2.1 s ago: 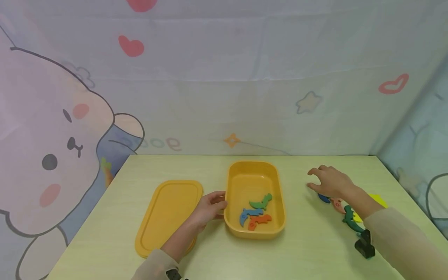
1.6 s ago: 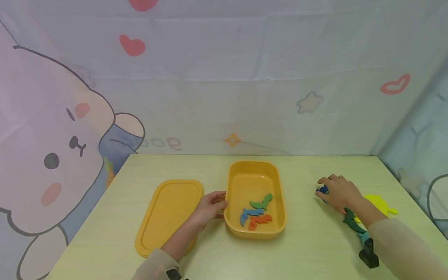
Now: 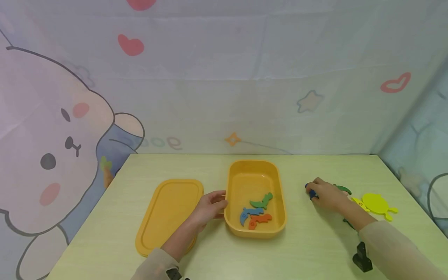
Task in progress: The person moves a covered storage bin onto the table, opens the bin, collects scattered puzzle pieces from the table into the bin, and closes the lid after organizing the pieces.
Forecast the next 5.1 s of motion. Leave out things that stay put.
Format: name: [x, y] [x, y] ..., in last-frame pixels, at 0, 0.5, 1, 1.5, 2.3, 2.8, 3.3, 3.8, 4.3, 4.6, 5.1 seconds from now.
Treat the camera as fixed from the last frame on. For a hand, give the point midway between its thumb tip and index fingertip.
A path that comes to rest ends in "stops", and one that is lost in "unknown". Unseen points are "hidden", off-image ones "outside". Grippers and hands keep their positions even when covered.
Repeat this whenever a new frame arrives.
dark blue dinosaur puzzle piece: [312, 193] [308, 194] [307, 191] [306, 192] [305, 192] [305, 186] [301, 177] [290, 174] [278, 175] [271, 177] [259, 177]
right hand: [302, 192] [300, 194] [298, 189] [298, 191] [298, 190] [298, 184] [294, 175] [285, 173] [273, 174] [266, 175] [255, 175]

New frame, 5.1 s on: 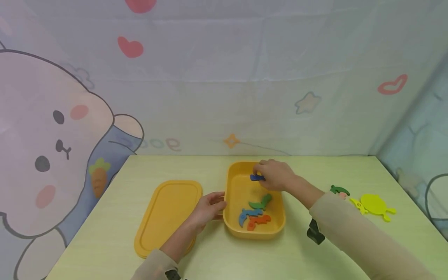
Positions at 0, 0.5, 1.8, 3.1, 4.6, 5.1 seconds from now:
dark blue dinosaur puzzle piece: [258, 178] [246, 182] [245, 198] stops
right hand: [254, 176] [243, 180] [233, 186] [258, 176] [302, 191] [315, 199]

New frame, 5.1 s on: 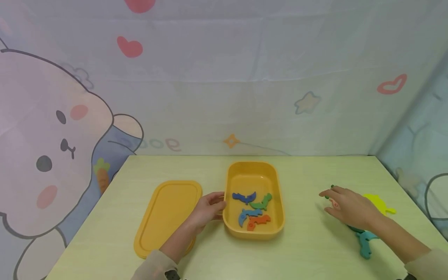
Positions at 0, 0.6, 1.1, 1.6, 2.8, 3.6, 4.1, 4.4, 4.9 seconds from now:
turquoise dinosaur puzzle piece: [365, 241] [365, 241] [365, 241] [365, 241] [367, 246] [360, 240] [359, 239] [356, 233] [350, 223]
right hand: [315, 199] [328, 212] [337, 224] [349, 234] [354, 240] [351, 235] [350, 233] [350, 228] [344, 219]

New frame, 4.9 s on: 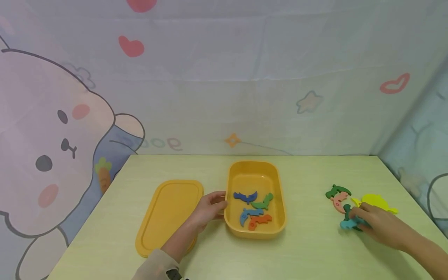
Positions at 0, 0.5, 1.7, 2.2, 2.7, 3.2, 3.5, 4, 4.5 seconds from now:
turquoise dinosaur puzzle piece: [353, 223] [343, 213] [311, 182] [296, 175] [279, 173] [266, 174] [260, 174] [256, 174] [253, 175]
right hand: [345, 219] [335, 209] [306, 182] [292, 174] [275, 172] [265, 173] [259, 172] [256, 172] [253, 173]

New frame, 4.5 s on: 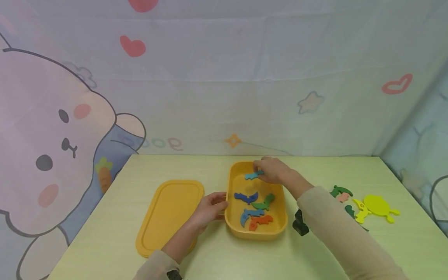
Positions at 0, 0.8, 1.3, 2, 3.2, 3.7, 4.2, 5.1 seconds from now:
turquoise dinosaur puzzle piece: [254, 175] [256, 188] stops
right hand: [254, 174] [253, 171] [257, 173] [269, 174] [306, 181] [321, 187] [331, 195] [336, 214]

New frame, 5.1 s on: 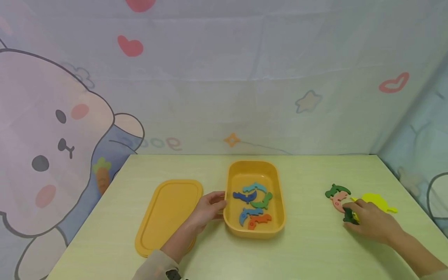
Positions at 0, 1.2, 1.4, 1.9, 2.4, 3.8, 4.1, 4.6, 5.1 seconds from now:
dark green dinosaur puzzle piece: [349, 218] [334, 217] [334, 217] [333, 215] [332, 213] [328, 207] [325, 203] [317, 196] [305, 189]
pink dinosaur puzzle piece: [339, 201] [329, 202] [327, 202] [327, 202] [327, 202] hidden hidden hidden hidden
right hand: [334, 213] [323, 211] [322, 211] [321, 211] [320, 211] [319, 204] [315, 201] [309, 194] [298, 187]

